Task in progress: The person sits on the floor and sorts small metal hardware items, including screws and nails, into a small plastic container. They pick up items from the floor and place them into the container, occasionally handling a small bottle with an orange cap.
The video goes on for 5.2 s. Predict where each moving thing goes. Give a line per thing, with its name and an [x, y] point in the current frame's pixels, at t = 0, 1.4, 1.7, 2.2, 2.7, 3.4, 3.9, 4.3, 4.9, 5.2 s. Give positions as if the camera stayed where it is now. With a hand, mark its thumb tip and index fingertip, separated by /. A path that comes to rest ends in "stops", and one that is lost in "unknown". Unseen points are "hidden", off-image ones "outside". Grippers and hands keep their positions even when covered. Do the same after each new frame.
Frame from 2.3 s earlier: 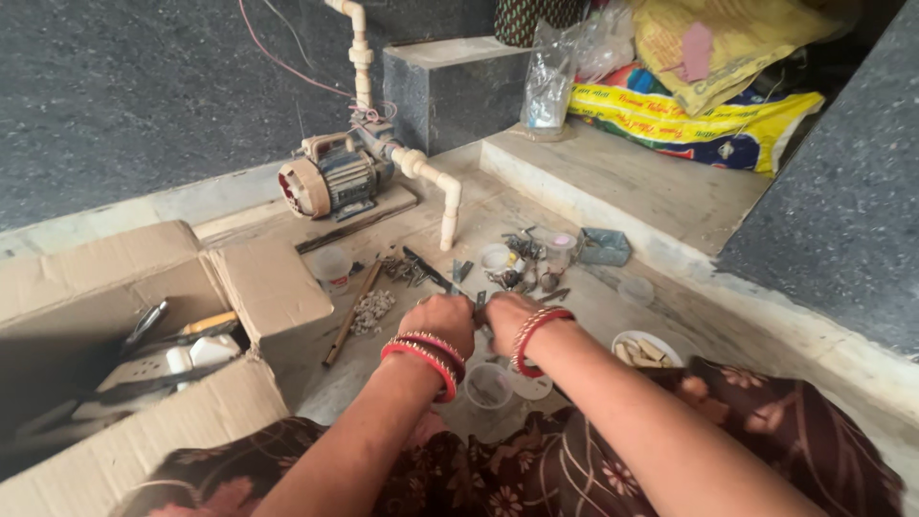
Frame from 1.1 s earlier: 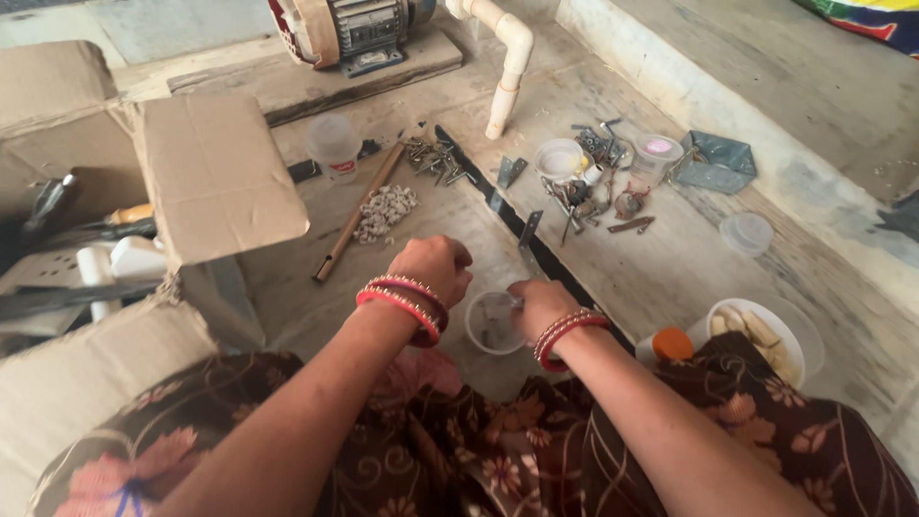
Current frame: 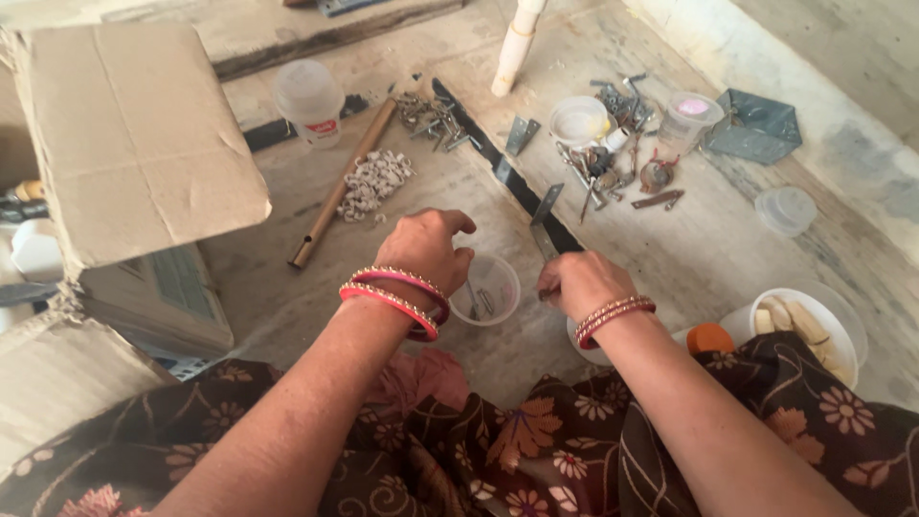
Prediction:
pile of metal nails and screws: [432, 121] [432, 121] [432, 121] [432, 121] [432, 121] [444, 125] [461, 159] [480, 223] [490, 245] [489, 269]
left hand: [466, 254]/[469, 228] [394, 166]/[403, 132] [391, 176]/[391, 137] [383, 187]/[386, 152] [388, 179]/[389, 138] [440, 98]/[414, 77] [461, 160]/[457, 135] [477, 218]/[476, 184] [490, 257]/[493, 226] [470, 250]/[472, 223]
right hand: [557, 299]/[543, 291] [491, 175]/[494, 140] [443, 192]/[432, 147] [392, 195]/[388, 179] [417, 155]/[448, 90] [433, 150]/[446, 90] [456, 182]/[464, 136] [478, 223]/[481, 192] [517, 279]/[500, 232] [536, 287]/[529, 252]

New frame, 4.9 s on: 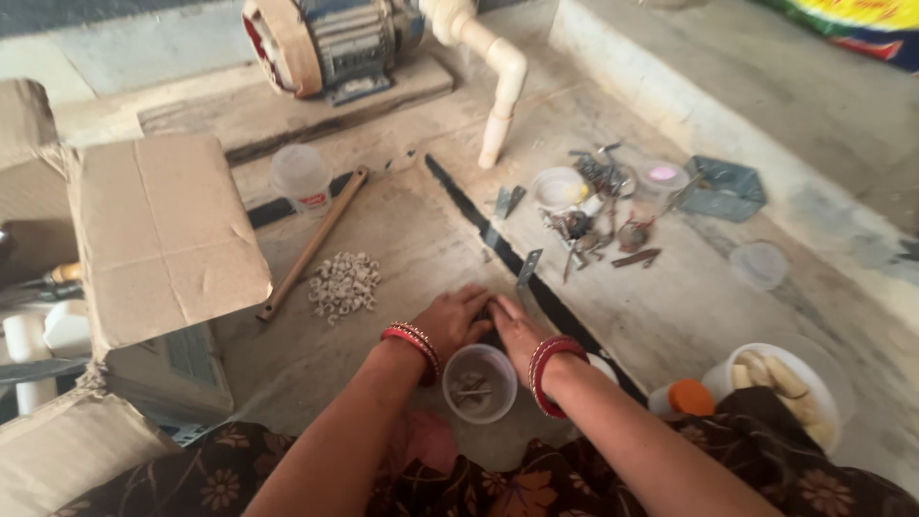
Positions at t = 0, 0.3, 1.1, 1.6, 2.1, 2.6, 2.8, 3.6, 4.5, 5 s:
pile of metal nails and screws: [485, 313] [466, 370] stops
left hand: [487, 325]/[488, 294] [466, 320]/[468, 293] [426, 360]/[438, 330] [453, 349]/[457, 321] [440, 374]/[450, 345] [431, 375]/[448, 347] [431, 378]/[447, 351] [424, 370]/[450, 340] [419, 354]/[446, 328] [419, 362]/[444, 331]
right hand: [515, 345]/[496, 299] [533, 354]/[525, 318] [541, 360]/[514, 349] [529, 370]/[515, 366] [482, 365]/[480, 348] [513, 417]/[523, 392] [520, 398]/[521, 384] [500, 354]/[496, 340] [510, 370]/[515, 341] [519, 342]/[521, 320]

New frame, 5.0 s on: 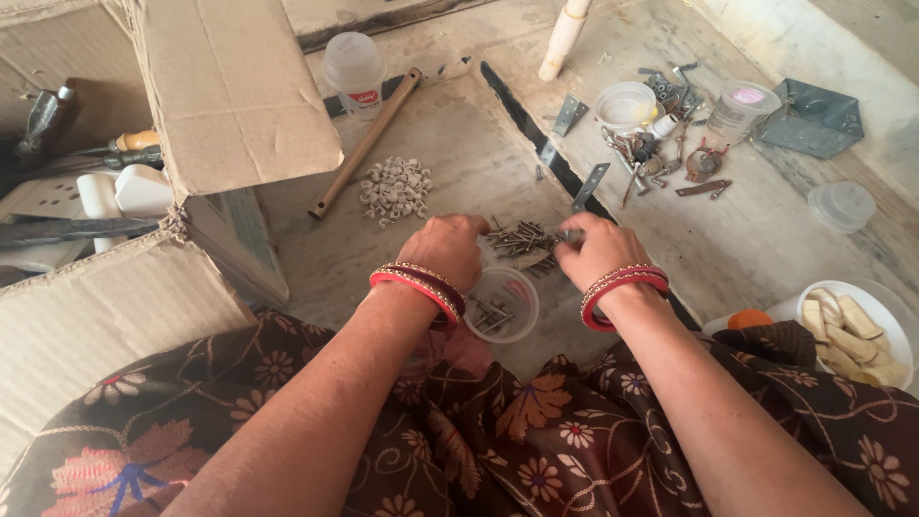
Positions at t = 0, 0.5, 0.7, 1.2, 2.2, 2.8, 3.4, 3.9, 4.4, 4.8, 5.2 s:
thin steel nail: hidden [514, 271] [514, 290] hidden hidden hidden hidden hidden hidden hidden hidden
thin steel nail: hidden hidden hidden hidden hidden hidden [556, 236] [524, 235] [518, 249] [510, 277] hidden
left hand: [464, 252]/[489, 227] [466, 249]/[482, 228] [467, 251]/[481, 228] [467, 250]/[482, 229] [468, 252]/[496, 228] [467, 251]/[493, 229] [489, 249]/[492, 228] [506, 249]/[506, 236] [491, 256]/[494, 239] [470, 252]/[481, 238] [467, 253]/[482, 239]
right hand: [561, 246]/[564, 227] [512, 253]/[511, 242] [510, 269]/[505, 258] [518, 253]/[508, 240] [550, 268]/[557, 246] [560, 270]/[562, 250] [569, 238]/[565, 228] [534, 241]/[524, 216] [534, 237]/[524, 225] [520, 262]/[510, 253] [514, 275]/[499, 249]

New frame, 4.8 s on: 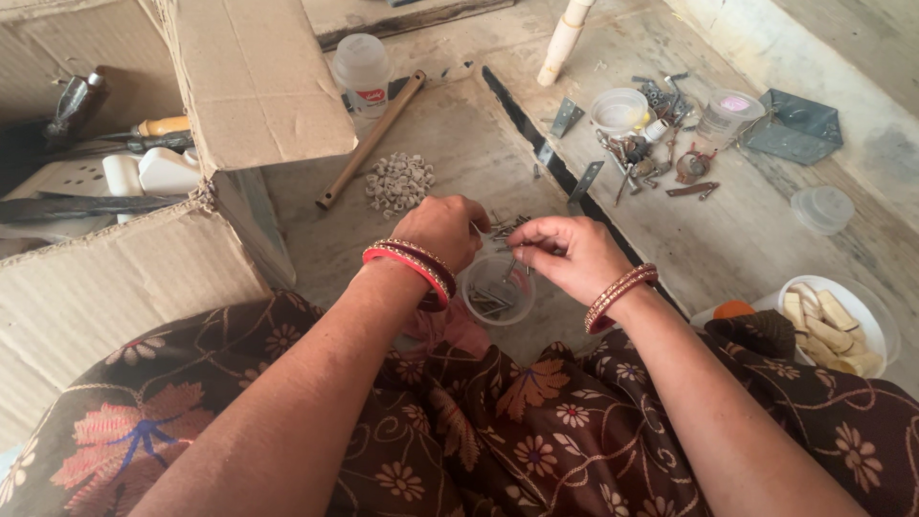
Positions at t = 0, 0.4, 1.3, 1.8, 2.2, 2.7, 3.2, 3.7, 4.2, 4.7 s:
thin steel nail: hidden hidden hidden hidden hidden hidden [522, 212] [522, 212] [526, 233] [531, 234]
left hand: [473, 242]/[484, 229] [471, 242]/[485, 230] [472, 237]/[487, 228] [476, 232]/[495, 219] [476, 234]/[494, 220] [477, 238]/[490, 222] [479, 237]/[491, 221] [494, 234]/[492, 218] [514, 232]/[515, 217] [502, 252]/[504, 237]
right hand: [521, 252]/[512, 244] [516, 265]/[501, 239] [537, 223]/[528, 210] [549, 236]/[531, 220] [529, 247]/[520, 226] [542, 241]/[540, 231] [542, 229]/[541, 222] [542, 222]/[538, 211] [532, 244]/[528, 230] [547, 236]/[536, 216]

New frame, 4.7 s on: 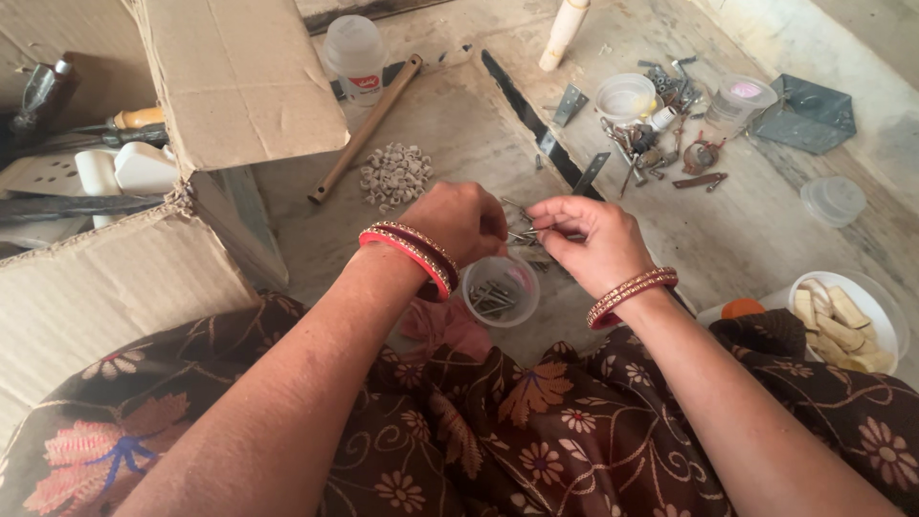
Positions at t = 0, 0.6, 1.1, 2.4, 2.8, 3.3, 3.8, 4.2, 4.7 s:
thin steel nail: hidden hidden hidden [563, 240] [560, 235] [542, 208] [532, 223] [530, 227] [505, 245]
left hand: [499, 250]/[501, 234] [475, 235]/[487, 224] [478, 229]/[491, 220] [476, 237]/[492, 223] [478, 236]/[491, 220] [515, 225]/[500, 219] [492, 255]/[487, 248] [496, 279]/[494, 257] [467, 239]/[481, 224]
right hand: [545, 233]/[533, 213] [519, 249]/[510, 232] [569, 235]/[554, 220] [565, 249]/[563, 231] [564, 242]/[562, 225] [541, 218]/[536, 207] [538, 233]/[529, 220] [538, 239]/[529, 225] [517, 262]/[511, 246]

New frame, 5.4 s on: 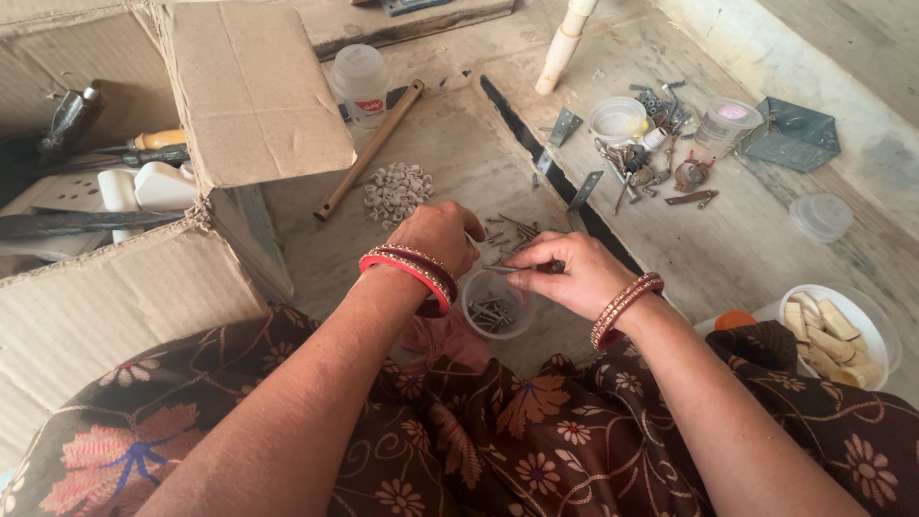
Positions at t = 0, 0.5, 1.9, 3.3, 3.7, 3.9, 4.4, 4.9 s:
long steel nail: hidden hidden [557, 258] [517, 226] [521, 224] [523, 221] [513, 270] [504, 257]
left hand: [466, 250]/[480, 238] [473, 251]/[481, 239] [485, 252]/[492, 233] [529, 234]/[515, 222] [526, 234]/[520, 228] [503, 239]/[499, 235] [474, 223]/[478, 206] [499, 237]/[490, 239]
right hand: [515, 283]/[507, 272] [543, 262]/[537, 247] [564, 282]/[574, 258] [539, 234]/[528, 224] [540, 231]/[527, 220] [539, 230]/[529, 220] [520, 281]/[510, 269] [511, 273]/[513, 254]

